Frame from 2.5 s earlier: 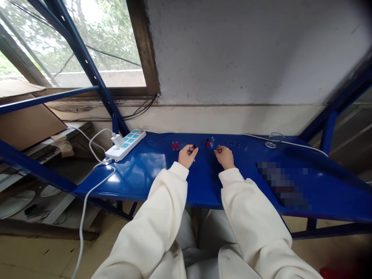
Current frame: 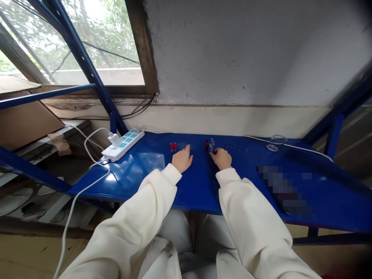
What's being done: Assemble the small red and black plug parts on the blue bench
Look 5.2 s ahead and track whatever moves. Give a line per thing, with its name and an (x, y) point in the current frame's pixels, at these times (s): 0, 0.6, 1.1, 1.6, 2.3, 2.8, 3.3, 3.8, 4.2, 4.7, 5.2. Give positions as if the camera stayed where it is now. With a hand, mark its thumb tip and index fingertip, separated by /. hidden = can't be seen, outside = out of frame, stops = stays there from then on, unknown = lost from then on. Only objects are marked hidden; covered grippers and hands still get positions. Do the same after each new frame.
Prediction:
small red-handled screwdriver: (214, 152) (212, 152) (210, 153) (209, 151) (206, 150) (206, 153) (205, 154) (206, 154) (215, 153) stops
red plug housing: (175, 146) (180, 147) (184, 148) (196, 148) (195, 148) (194, 148) (191, 148) (189, 147) (193, 149) (205, 150) (207, 150)
clear plug insert: hidden hidden hidden hidden hidden hidden hidden (198, 149) (210, 150) stops
left hand: (192, 156)/(189, 145) (179, 154)/(175, 140) (184, 147)/(185, 146) (196, 148)/(195, 147) (193, 148)/(192, 147) (194, 150)/(194, 146) (191, 147)/(191, 147) (189, 145)/(188, 146) (197, 150)/(196, 149) (209, 152)/(207, 151) (208, 154)/(206, 154)
right hand: (211, 153)/(215, 152) (207, 147)/(209, 153) (204, 149)/(206, 154) (204, 149)/(203, 151) (202, 150)/(202, 145) (201, 152)/(199, 150) (200, 152)/(198, 150) (201, 153)/(200, 152) (211, 154)/(212, 153) stops

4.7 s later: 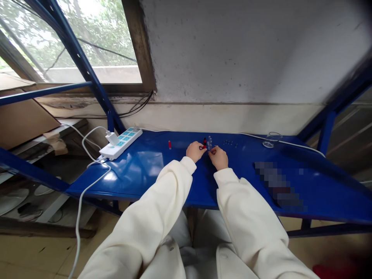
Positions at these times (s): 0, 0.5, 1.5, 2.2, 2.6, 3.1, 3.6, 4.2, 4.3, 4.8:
small red-handled screwdriver: (213, 152) (212, 152) (213, 150) (218, 150) (211, 153) (201, 154) stops
red plug housing: (170, 144) (170, 144) (170, 144) (170, 143) (167, 142) (189, 148) stops
left hand: (207, 149)/(205, 149) (206, 151)/(203, 152) (192, 143)/(189, 135) (171, 145)/(163, 141) (174, 141)/(169, 141) (190, 148)/(188, 147) (190, 148)/(188, 147) (188, 146)/(188, 146) (188, 147)/(189, 146) (191, 149)/(192, 147)
right hand: (210, 152)/(210, 152) (209, 152)/(210, 153) (209, 151)/(212, 151) (215, 144)/(214, 152) (207, 148)/(208, 157) (197, 152)/(195, 154) stops

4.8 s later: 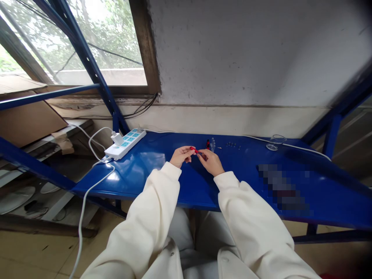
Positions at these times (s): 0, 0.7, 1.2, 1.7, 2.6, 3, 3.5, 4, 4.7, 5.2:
small red-handled screwdriver: (204, 157) (217, 156) (216, 156) (216, 157) (214, 156) (211, 156) stops
red plug housing: (193, 149) (206, 152) (207, 154) (207, 153) (206, 147) (208, 149) (206, 149) (209, 149) (205, 148) (189, 143)
left hand: (195, 150)/(195, 148) (209, 155)/(207, 154) (208, 156)/(206, 155) (207, 159)/(209, 150) (202, 149)/(202, 149) (203, 150)/(203, 150) (201, 150)/(202, 150) (206, 152)/(209, 147) (208, 151)/(205, 152) (192, 147)/(189, 148)
right hand: (199, 155)/(197, 152) (213, 156)/(213, 156) (212, 157)/(213, 158) (213, 157)/(214, 158) (210, 155)/(211, 155) (210, 157)/(210, 157) (211, 156)/(212, 157) (209, 157)/(211, 157) (207, 153)/(209, 156) (206, 153)/(205, 153)

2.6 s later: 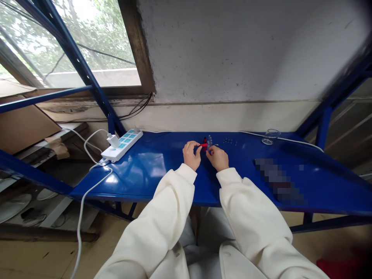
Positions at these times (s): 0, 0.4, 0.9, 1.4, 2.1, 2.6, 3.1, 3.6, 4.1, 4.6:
small red-handled screwdriver: (211, 153) (209, 153) (211, 152) (209, 153) (209, 152) (208, 152) (215, 147) (220, 146) (215, 151) (213, 150)
red plug housing: (203, 145) (205, 146) (203, 146) (206, 147) (202, 145) (186, 142) (174, 143) stops
left hand: (199, 147)/(199, 146) (200, 147)/(200, 147) (198, 147)/(199, 147) (203, 149)/(206, 144) (205, 149)/(202, 150) (189, 145)/(186, 147) (177, 147)/(174, 149) (178, 149)/(172, 145) (204, 153)/(206, 143) (204, 150)/(202, 151)
right hand: (208, 152)/(209, 152) (207, 154)/(208, 154) (209, 153)/(209, 154) (207, 154)/(208, 154) (204, 151)/(206, 153) (203, 151)/(203, 151) (213, 145)/(212, 143) (218, 146)/(218, 146) (212, 152)/(213, 151) (209, 151)/(211, 150)

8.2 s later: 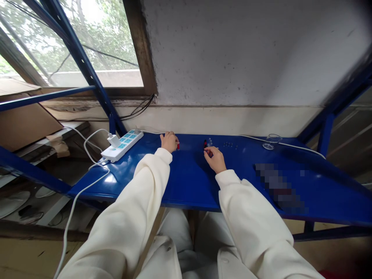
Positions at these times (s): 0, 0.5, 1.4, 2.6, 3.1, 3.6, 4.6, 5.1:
black plug housing: hidden hidden (205, 146) (197, 146) (195, 148) (199, 148) (197, 151) (190, 140)
left hand: (178, 142)/(178, 144) (178, 142)/(178, 143) (203, 152)/(208, 144) (196, 147)/(198, 144) (196, 147)/(196, 146) (199, 150)/(200, 143) (199, 150)/(200, 149) (191, 137)/(190, 138)
right hand: (206, 152)/(204, 151) (207, 151)/(205, 151) (212, 152)/(212, 153) (209, 150)/(210, 151) (204, 153)/(205, 154) (203, 155)/(203, 156) (202, 154)/(202, 155) (201, 152)/(202, 152)

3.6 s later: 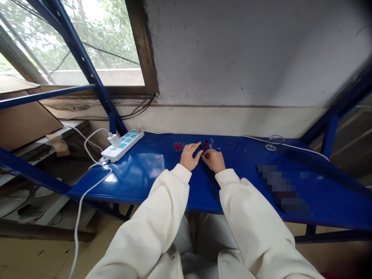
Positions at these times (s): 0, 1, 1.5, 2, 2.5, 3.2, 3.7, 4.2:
small red-handled screwdriver: (207, 155) (207, 155) (207, 154) (207, 155) (207, 155) (208, 154) (215, 152) (214, 151)
black plug housing: (201, 149) (199, 151) (192, 141) (185, 146) stops
left hand: (201, 151)/(202, 144) (201, 151)/(201, 150) (192, 137)/(192, 138) (182, 143)/(186, 144) (181, 143)/(184, 144) (182, 144)/(186, 144) (203, 151)/(209, 141) (204, 148)/(207, 144)
right hand: (204, 156)/(205, 157) (203, 154)/(204, 156) (203, 153)/(204, 153) (203, 153)/(204, 154) (203, 154)/(204, 155) (204, 152)/(205, 155) (215, 153)/(214, 151) (214, 151)/(213, 150)

